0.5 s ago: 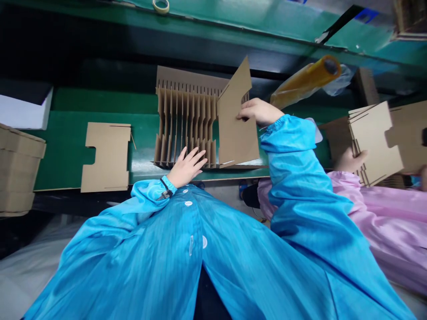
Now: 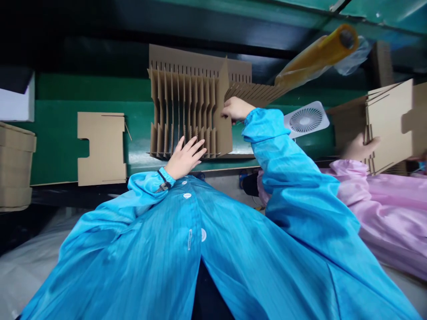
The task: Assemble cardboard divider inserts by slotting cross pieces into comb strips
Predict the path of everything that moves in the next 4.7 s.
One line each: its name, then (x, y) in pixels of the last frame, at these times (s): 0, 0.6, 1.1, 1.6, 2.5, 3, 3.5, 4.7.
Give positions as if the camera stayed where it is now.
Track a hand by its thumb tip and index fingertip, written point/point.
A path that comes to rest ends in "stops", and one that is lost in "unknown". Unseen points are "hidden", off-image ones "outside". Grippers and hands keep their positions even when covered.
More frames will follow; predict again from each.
notched cardboard cross piece: (104, 148) (104, 148) (109, 149) (88, 147) (259, 107) (246, 100) hidden (230, 112)
left hand: (199, 160)/(206, 151) (177, 153)/(179, 142) (106, 180)/(79, 182) (67, 176)/(44, 175) (203, 165)/(210, 154) stops
right hand: (221, 117)/(222, 117) (212, 119)/(214, 121) (221, 143)/(224, 133) (206, 143)/(208, 134) (260, 107)/(260, 106) (245, 102)/(246, 101) unknown

